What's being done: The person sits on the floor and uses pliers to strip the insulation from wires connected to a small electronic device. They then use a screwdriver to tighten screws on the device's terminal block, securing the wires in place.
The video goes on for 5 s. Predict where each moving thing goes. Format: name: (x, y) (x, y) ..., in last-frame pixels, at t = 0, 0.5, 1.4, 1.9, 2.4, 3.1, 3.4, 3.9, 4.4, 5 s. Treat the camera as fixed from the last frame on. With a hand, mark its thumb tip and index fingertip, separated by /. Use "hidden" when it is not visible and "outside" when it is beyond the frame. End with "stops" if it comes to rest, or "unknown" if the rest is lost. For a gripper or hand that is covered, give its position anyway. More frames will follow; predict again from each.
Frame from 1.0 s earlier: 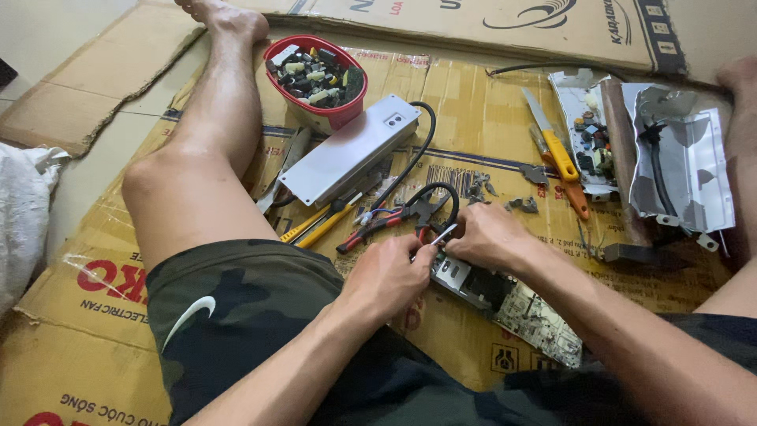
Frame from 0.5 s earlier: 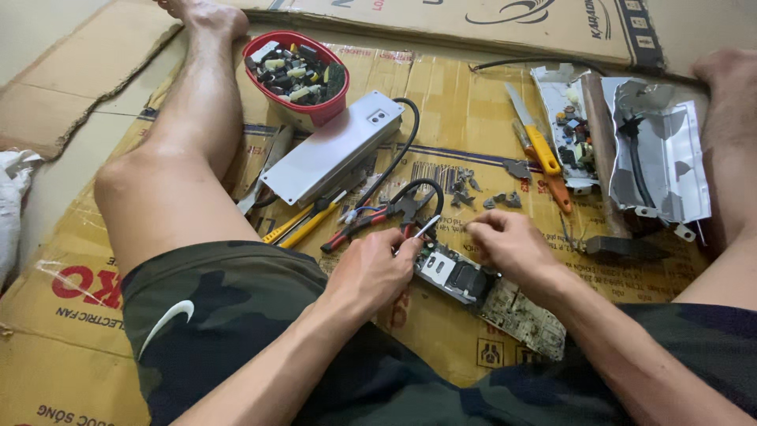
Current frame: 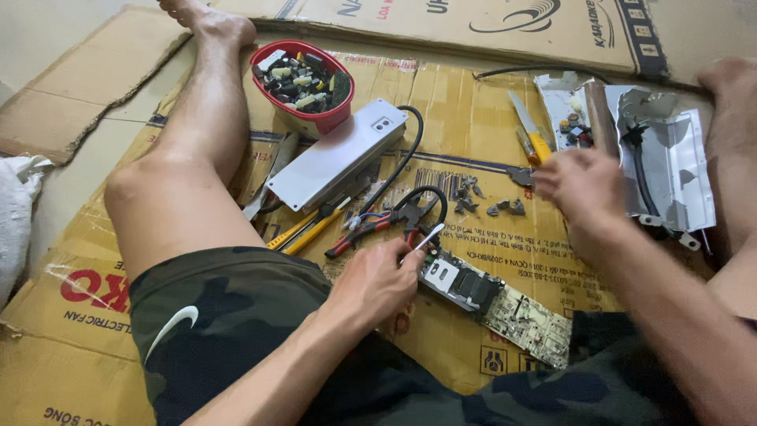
circuit board with black cable: (492, 303) (467, 282) (495, 284) (471, 258) (474, 254) (470, 254) (498, 278) (499, 287) (467, 284) (488, 293)
screwdriver with metal shaft: (420, 245) (433, 248) (400, 261) hidden hidden hidden hidden hidden hidden hidden
left hand: (420, 246)/(413, 274) (427, 248)/(434, 258) (470, 244)/(465, 250) (443, 262)/(448, 267) (442, 243)/(445, 258) (454, 272)/(442, 247) (439, 254)/(433, 266) (459, 228)/(448, 230) (416, 287)/(428, 245) (436, 269)/(435, 270)
right hand: (556, 159)/(549, 156) (441, 306)/(464, 264) (482, 255)/(477, 258) (466, 242)/(479, 256) (471, 255)/(475, 253) (471, 259)/(474, 243) (465, 196)/(465, 219) (432, 210)/(434, 234) (438, 212)/(450, 244) (453, 214)/(467, 239)

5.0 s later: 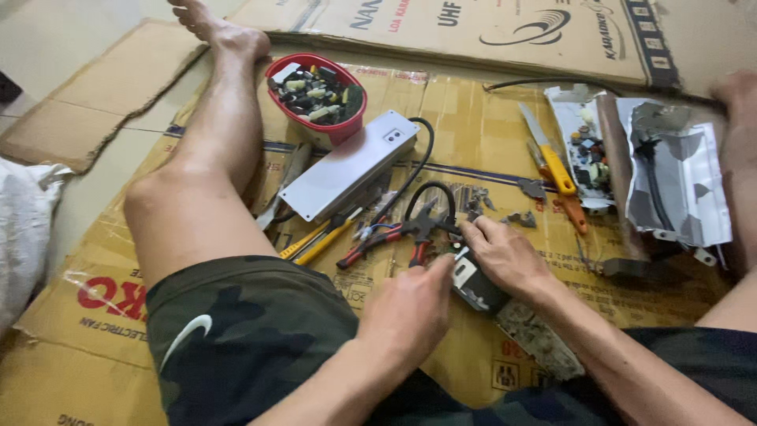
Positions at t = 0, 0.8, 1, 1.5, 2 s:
left hand: (446, 281)/(445, 282) (432, 260)/(436, 256) (444, 253)/(447, 249) (452, 248)/(443, 249) (457, 269)/(453, 283)
right hand: (462, 225)/(476, 250) (466, 250)/(463, 245) (460, 255)/(459, 248) (465, 240)/(459, 251) (461, 232)/(447, 251)

